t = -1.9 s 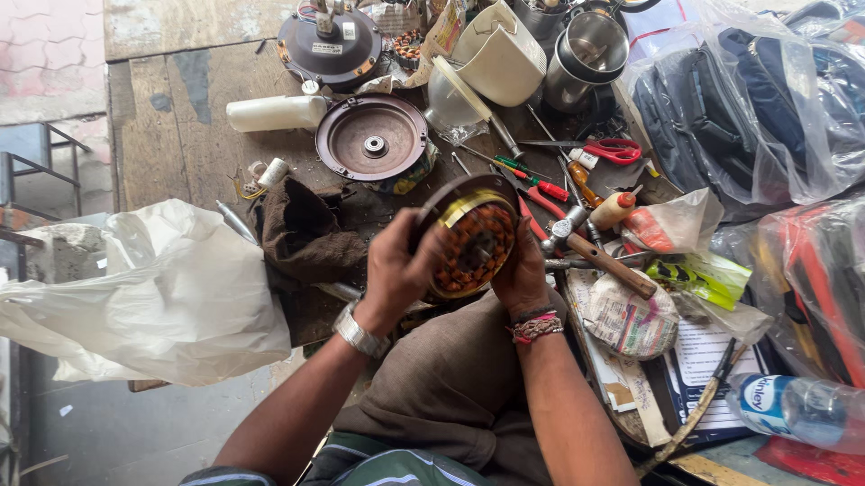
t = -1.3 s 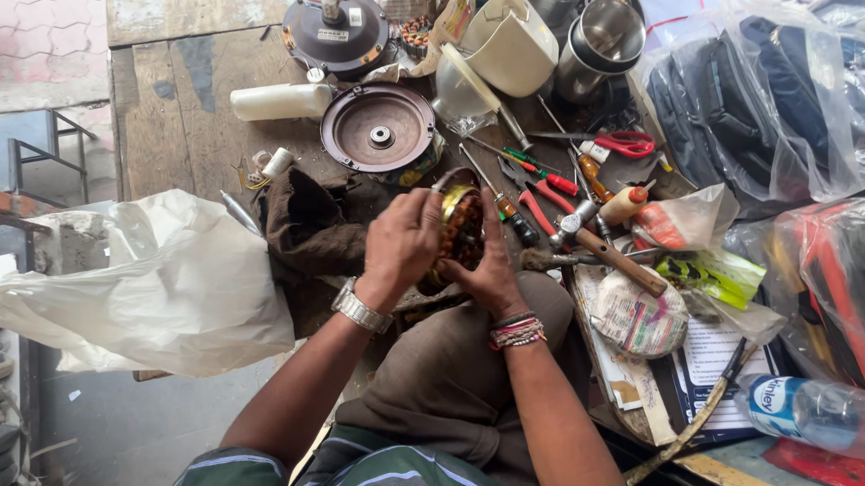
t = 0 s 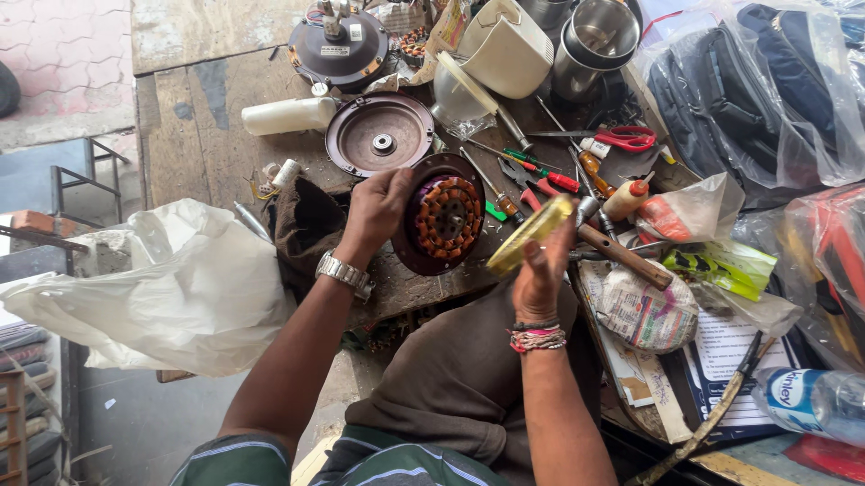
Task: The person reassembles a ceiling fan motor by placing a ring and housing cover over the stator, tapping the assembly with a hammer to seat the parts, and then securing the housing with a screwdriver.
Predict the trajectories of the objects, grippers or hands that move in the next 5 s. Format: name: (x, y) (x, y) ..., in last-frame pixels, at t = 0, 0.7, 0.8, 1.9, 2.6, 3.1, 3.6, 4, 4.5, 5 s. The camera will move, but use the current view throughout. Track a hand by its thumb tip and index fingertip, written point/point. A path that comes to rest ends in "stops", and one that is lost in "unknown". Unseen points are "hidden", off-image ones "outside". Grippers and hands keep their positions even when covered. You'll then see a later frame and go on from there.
fan motor housing with copper-wound stator: (439, 215) (422, 213) (419, 213) (429, 215) (444, 227) (464, 224) (471, 225) (478, 227) (472, 224) (449, 216)
gold metal rotor ring: (530, 236) (464, 205) (445, 206) (433, 215) (471, 236) (467, 230) (479, 226) (486, 228) (480, 225) (453, 219)
left hand: (408, 170)/(413, 179) (388, 176)/(402, 163) (387, 177)/(402, 165) (384, 178)/(399, 164) (429, 199)/(439, 184) (445, 215)/(454, 196) (479, 258)/(472, 199) (485, 282)/(484, 196) (472, 269)/(472, 189) (425, 221)/(422, 197)
right hand: (529, 246)/(578, 197) (537, 195)/(474, 159) (517, 188)/(449, 160) (416, 256)/(477, 189) (462, 242)/(502, 186) (446, 251)/(491, 184) (466, 259)/(502, 186) (483, 261)/(506, 191) (500, 232)/(503, 193) (504, 219)/(503, 203)

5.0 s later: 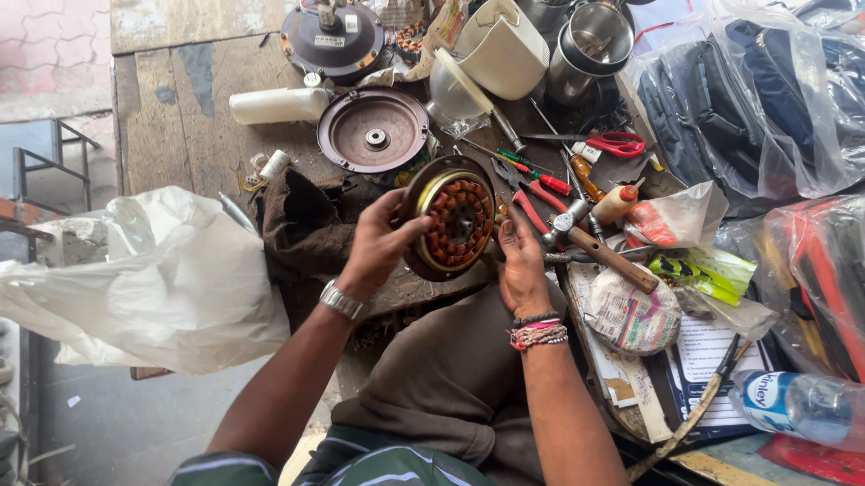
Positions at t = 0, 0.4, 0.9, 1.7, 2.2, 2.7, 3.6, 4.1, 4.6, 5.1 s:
fan motor housing with copper-wound stator: (451, 217) (449, 211) (442, 231) (449, 219) (459, 211) (448, 209) (431, 210) stops
gold metal rotor ring: (456, 220) (451, 209) (442, 230) (451, 223) (462, 217) (448, 215) (429, 216) stops
left hand: (428, 221)/(425, 197) (393, 205)/(403, 189) (394, 194)/(407, 195) (415, 198)/(421, 196) (435, 190)/(430, 178) (416, 198)/(394, 160) (395, 210)/(377, 166) (384, 199)/(406, 172) (389, 160)/(401, 143) (344, 169)/(359, 141)
right hand: (507, 222)/(504, 205) (503, 226)/(480, 213) (500, 228)/(478, 219) (521, 221)/(508, 202) (495, 225)/(521, 196) (497, 229)/(524, 204) (494, 230)/(512, 208) stops

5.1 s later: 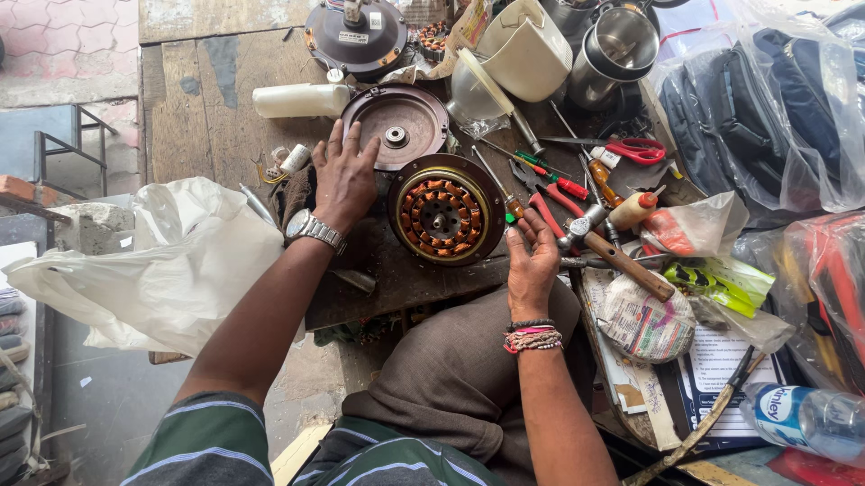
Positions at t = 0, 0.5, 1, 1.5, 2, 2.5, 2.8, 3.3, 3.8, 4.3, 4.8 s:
left hand: (360, 165)/(376, 138) (385, 172)/(376, 144) (390, 170)/(382, 142) (394, 169)/(380, 143) (396, 165)/(378, 144) (395, 164)/(379, 144) (394, 164)/(378, 144) (396, 166)/(378, 143) (396, 166)/(377, 142) (397, 166)/(377, 143) (397, 178)/(386, 146)

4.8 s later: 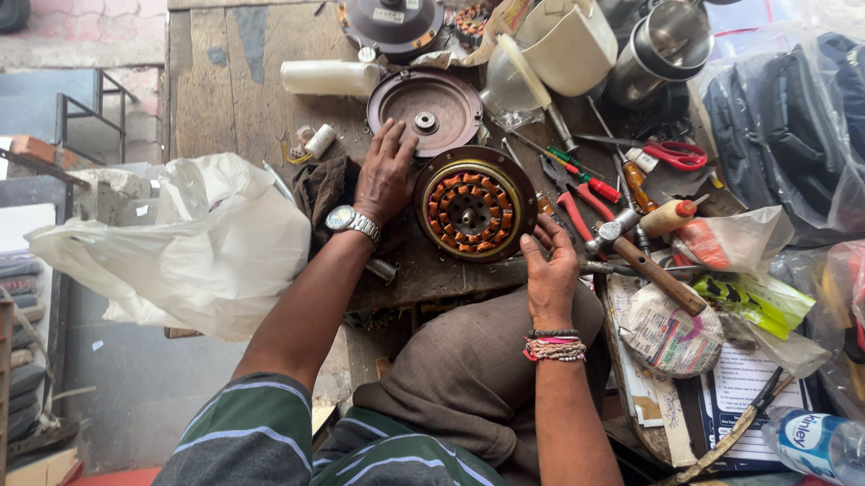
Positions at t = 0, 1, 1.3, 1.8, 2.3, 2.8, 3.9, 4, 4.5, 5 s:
fan motor housing with copper-wound stator: (473, 204) (473, 204) (473, 204) (473, 210) (454, 218) (453, 213) (481, 194) (484, 197) (485, 206) (494, 206)
gold metal rotor ring: (470, 209) (470, 209) (470, 209) (470, 215) (458, 221) (456, 217) (489, 199) (494, 200) (502, 209) (522, 201)
round maroon motor housing cover: (424, 115) (596, 219) (620, 269) (604, 260) (597, 258) (595, 255) (523, 207) (518, 206) (510, 217) (520, 215)
left hand: (423, 170)/(415, 135) (541, 256)/(556, 227) (527, 159)/(516, 120) (465, 154)/(464, 168) (387, 185)/(408, 214) (428, 194)/(450, 219) (444, 169)/(461, 188) (448, 173)/(467, 187) (453, 189)/(469, 197) (477, 199)/(473, 176)
right hand: (523, 238)/(537, 216) (659, 256)/(590, 196) (652, 280)/(607, 227) (645, 277)/(610, 233) (656, 281)/(617, 229) (648, 274)/(609, 225) (557, 222)/(535, 192) (546, 221)/(538, 184) (526, 220)/(523, 178) (547, 211)/(512, 195)

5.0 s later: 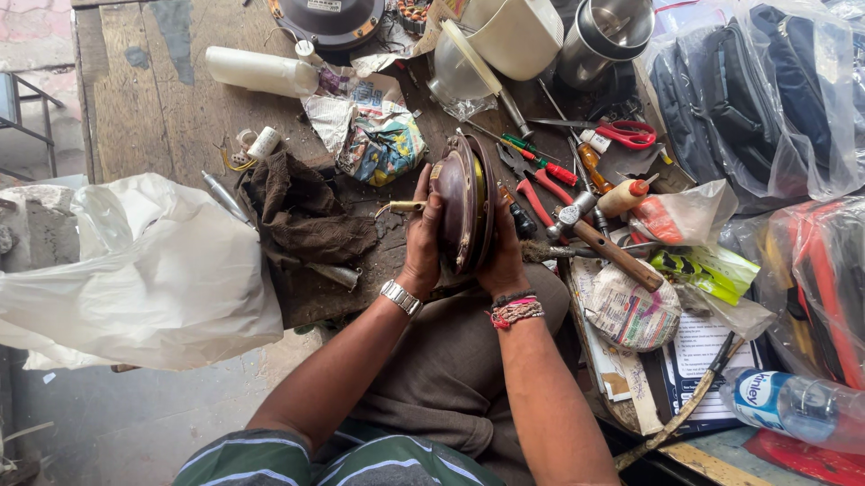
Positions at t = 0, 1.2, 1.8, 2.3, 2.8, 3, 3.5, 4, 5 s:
fan motor housing with copper-wound stator: (451, 204) (466, 215) (459, 221) (448, 219) hidden hidden hidden hidden hidden
gold metal rotor ring: (480, 196) hidden (483, 211) (466, 214) hidden hidden hidden hidden hidden
round maroon motor housing cover: (481, 205) (488, 213) (485, 216) (474, 213) (452, 237) (454, 230) (448, 234) (452, 235) (456, 237)
left hand: (433, 197)/(429, 169) (446, 218)/(435, 165) (436, 213)/(433, 172) (428, 215)/(431, 186) (423, 225)/(459, 210) (429, 222)/(463, 211) (429, 224)/(467, 210) (427, 225)/(468, 214) (482, 275)/(500, 229)
right hand: (507, 202)/(471, 186) (515, 212)/(476, 190) (506, 210)/(472, 191) (500, 211)/(456, 198) (428, 273)/(480, 200) (421, 260)/(488, 198) (413, 262)/(483, 196) (417, 263)/(491, 201) (607, 251)/(625, 230)

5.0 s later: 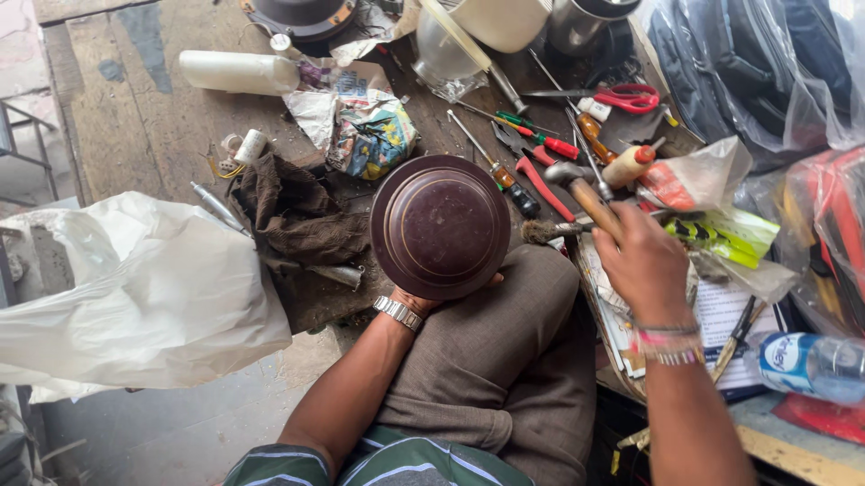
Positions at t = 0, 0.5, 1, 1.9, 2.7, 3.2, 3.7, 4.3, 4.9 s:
ball-peen hammer with wooden handle: (597, 211) (499, 271) (479, 267) (518, 291) (484, 293) (487, 292) (505, 284) (572, 315) (606, 365)
left hand: (469, 265)/(486, 215) (481, 275)/(477, 212) (473, 273)/(467, 216) (479, 281)/(477, 215) (453, 260)/(468, 215) (490, 292)/(474, 217) (503, 301)/(493, 226) (495, 289)/(490, 226) (493, 285)/(487, 220)
right hand: (597, 230)/(614, 207) (499, 309)/(516, 262) (492, 306)/(505, 257) (518, 339)/(541, 291) (499, 335)/(514, 284) (501, 329)/(517, 273) (517, 325)/(535, 275) (565, 372)/(589, 319) (557, 394)/(588, 341)

